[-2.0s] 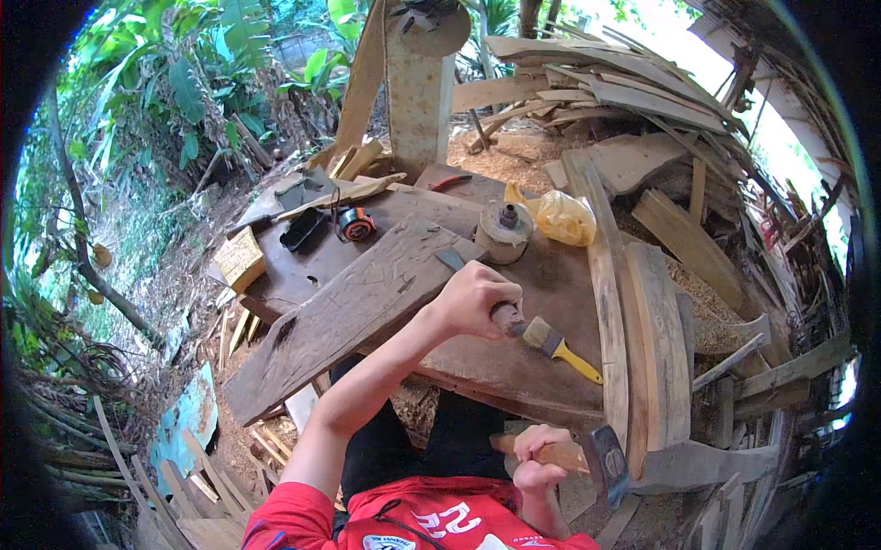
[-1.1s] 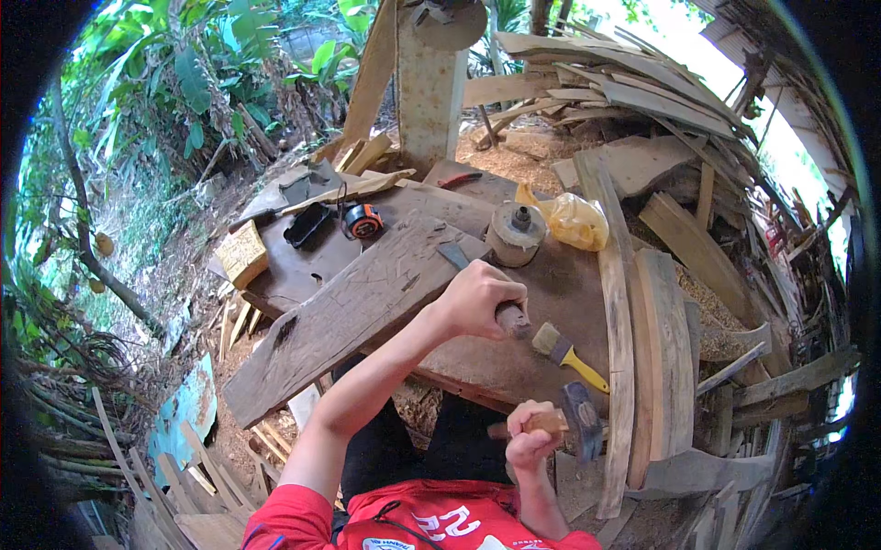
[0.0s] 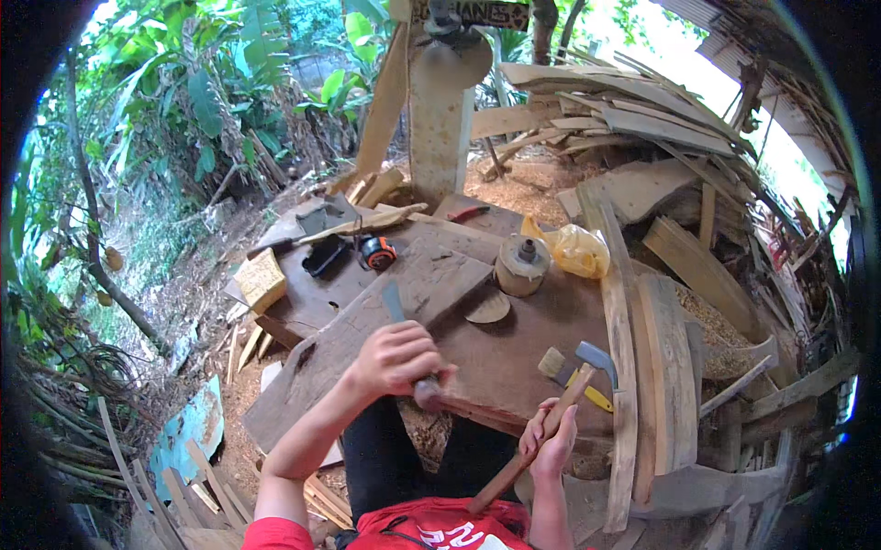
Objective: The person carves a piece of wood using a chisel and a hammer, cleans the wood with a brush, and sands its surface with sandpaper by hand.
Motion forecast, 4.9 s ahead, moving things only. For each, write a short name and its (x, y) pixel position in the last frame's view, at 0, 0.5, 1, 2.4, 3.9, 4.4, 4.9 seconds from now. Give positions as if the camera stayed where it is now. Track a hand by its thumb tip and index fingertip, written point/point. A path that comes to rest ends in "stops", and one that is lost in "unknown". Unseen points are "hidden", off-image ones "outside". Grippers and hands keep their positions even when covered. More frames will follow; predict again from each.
wood-handled chisel: (409, 344) (330, 324) (311, 318) stops
wood-handled hammer: (553, 419) (534, 417) (531, 413) (375, 366) (269, 343) (293, 336) (346, 304)
yellow-handled paintbrush: (578, 382) (578, 382) (578, 382) (578, 382) (439, 224) (447, 217) (450, 223)
left hand: (452, 373)/(430, 365) (353, 370)/(350, 323) (318, 353)/(307, 306) (379, 452)/(370, 450) (288, 398)/(287, 404) (295, 403)/(286, 406) (345, 380)/(326, 379)
right hand: (578, 406)/(545, 409) (557, 400)/(528, 405) (551, 394)/(522, 400) (560, 376)/(576, 359) (449, 209)/(456, 214) stops

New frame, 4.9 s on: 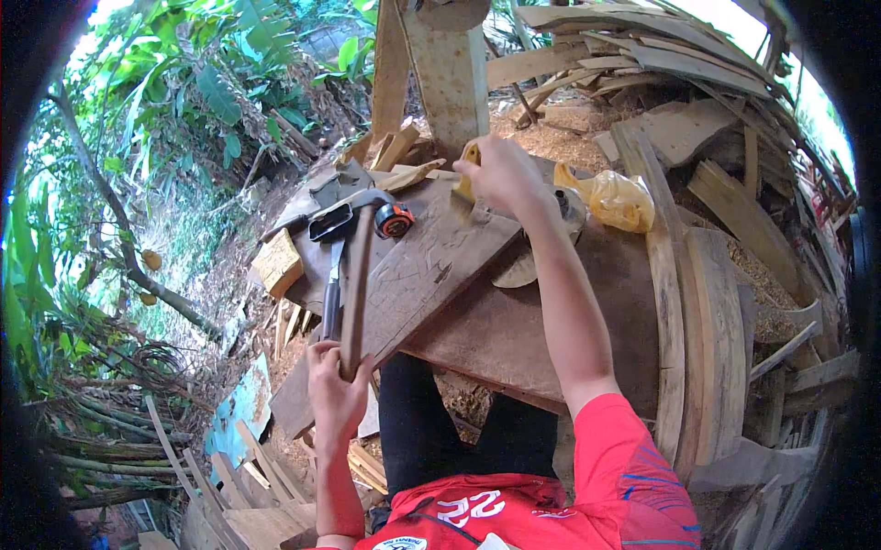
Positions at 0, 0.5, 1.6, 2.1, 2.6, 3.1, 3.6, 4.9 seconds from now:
wood-handled hammer: (357, 282) (365, 282) (370, 306) stops
yellow-handled paintbrush: (467, 179) (464, 180) (503, 150) (474, 161) (511, 146) (519, 138) (527, 142) (531, 165)
left hand: (367, 359)/(348, 360) (374, 341)/(361, 357) (397, 400)/(364, 359) (383, 400)/(363, 361) stops
right hand: (457, 163)/(472, 162) (455, 165)/(473, 163) (490, 149)/(508, 152) (466, 155)/(479, 155) (494, 148)/(509, 150) (508, 138)/(525, 140) (521, 138)/(533, 141) (522, 140)/(540, 145)

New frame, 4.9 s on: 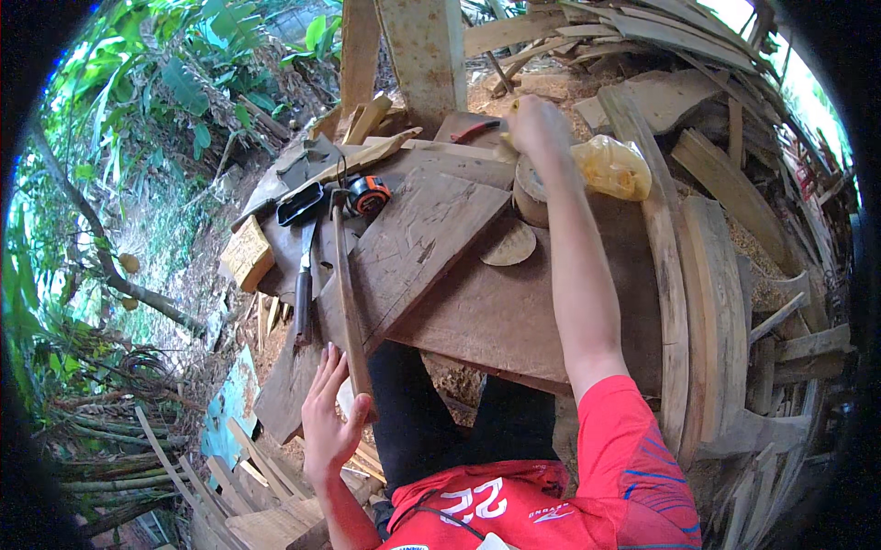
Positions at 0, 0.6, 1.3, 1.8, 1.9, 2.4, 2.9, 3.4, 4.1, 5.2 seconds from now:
yellow-handled paintbrush: (511, 131) (425, 129) (424, 148) (430, 169) (426, 126) (442, 159) (440, 155) (443, 114) (408, 131) (417, 204)
right hand: (501, 104)/(520, 109) (410, 129)/(433, 128) (417, 131)/(434, 131) (414, 141)/(432, 141) (416, 139)/(434, 138) (437, 136)/(458, 135) (429, 146)/(449, 141) (436, 135)/(454, 132) (406, 156)/(424, 147) (404, 173)/(421, 166)

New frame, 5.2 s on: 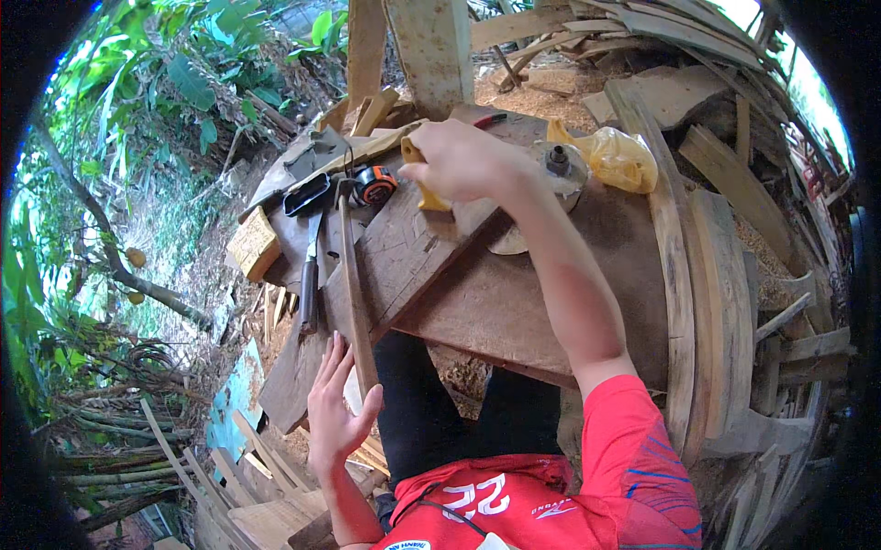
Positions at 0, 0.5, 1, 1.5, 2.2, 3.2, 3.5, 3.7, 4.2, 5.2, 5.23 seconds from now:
yellow-handled paintbrush: (427, 192) (413, 218) (416, 189) (406, 141) (405, 151) (467, 197) (469, 200) (489, 152) (424, 220) (451, 154) (437, 174)
left hand: (380, 389)/(352, 345) (381, 390)/(352, 345) (369, 387)/(348, 349) (379, 385)/(337, 354) (311, 388)/(286, 374) (301, 415)/(304, 397) (307, 416)/(314, 397) (299, 430)/(303, 407) (299, 437)/(303, 410) (279, 443)/(271, 418) (279, 444)/(271, 418)
right hand: (414, 161)/(430, 154) (393, 185)/(406, 178) (412, 165)/(424, 158) (393, 158)/(405, 147) (384, 160)/(398, 148) (468, 185)/(473, 182) (469, 180)/(478, 182) (458, 167)/(465, 167) (433, 173)/(445, 173) (458, 133)/(469, 135) (452, 131)/(463, 134)

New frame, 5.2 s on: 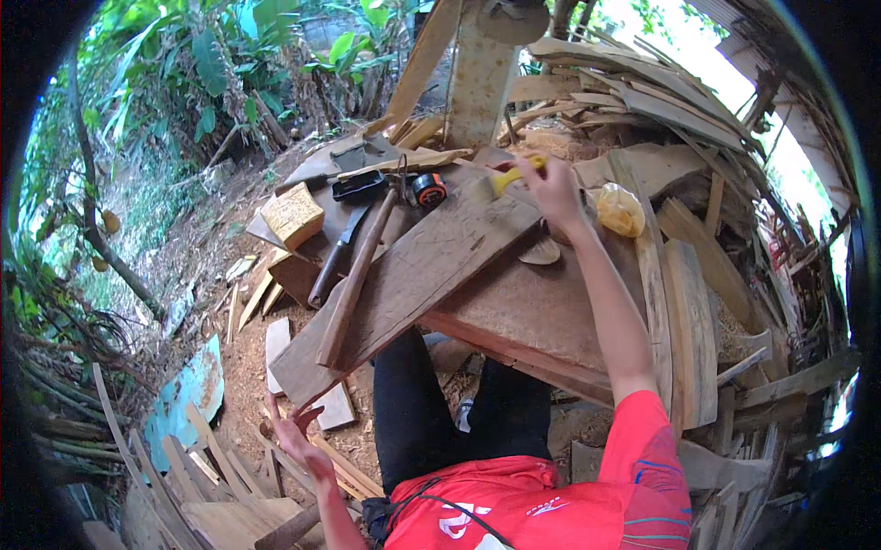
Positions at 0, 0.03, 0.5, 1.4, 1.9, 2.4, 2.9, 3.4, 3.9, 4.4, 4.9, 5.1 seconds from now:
yellow-handled paintbrush: (508, 176) (491, 189) (490, 190) (529, 166) (530, 202) (475, 263) (396, 350) (529, 290) (495, 359) (572, 367) (628, 376) (640, 400)
left hand: (281, 420)/(271, 393) (281, 420)/(270, 393) (276, 422)/(267, 396) (301, 400)/(287, 380) (300, 400)/(292, 382) (302, 405)/(288, 385) (281, 432)/(287, 403) (312, 443)/(317, 418) (363, 440)/(384, 427) (373, 437)/(395, 428) (382, 430)/(405, 423) unknown
right hand: (520, 161)/(523, 165) (515, 158)/(518, 164) (508, 160)/(511, 170) (513, 160)/(520, 166) (521, 188)/(531, 197) (445, 264)/(448, 263) (408, 352)/(405, 340) (522, 309)/(525, 294) (521, 367)/(522, 351) (597, 377)/(592, 369) (636, 387)/(636, 381) (649, 414)/(650, 399)

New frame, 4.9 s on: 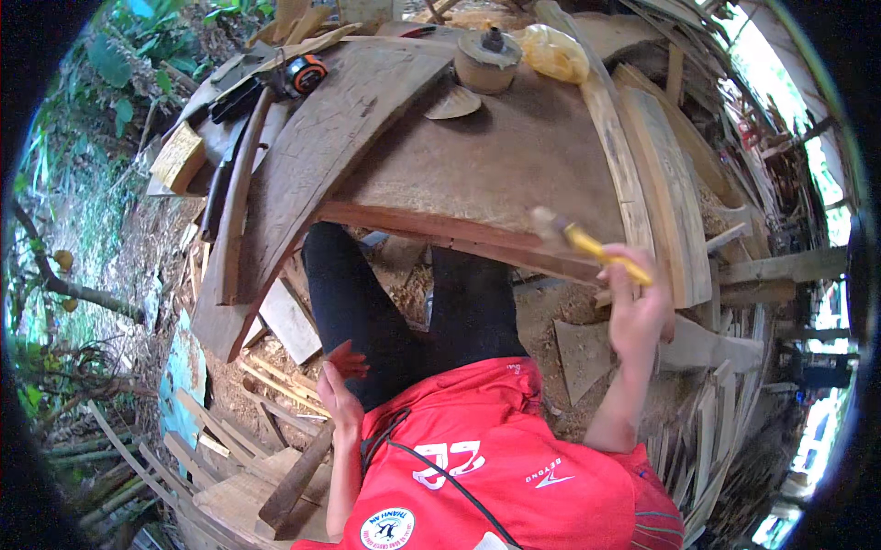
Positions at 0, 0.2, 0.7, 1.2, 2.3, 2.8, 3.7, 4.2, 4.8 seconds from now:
yellow-handled paintbrush: (588, 243) (611, 277) (614, 260) (591, 213) (547, 163) (541, 157) stops
right hand: (604, 258)/(602, 250) (628, 293)/(626, 274) (619, 275)/(618, 258) (615, 239)/(610, 214) (564, 218)/(558, 173) (561, 208)/(556, 167) (423, 253)/(399, 183) (516, 100)/(494, 52) (427, 278)/(402, 239)

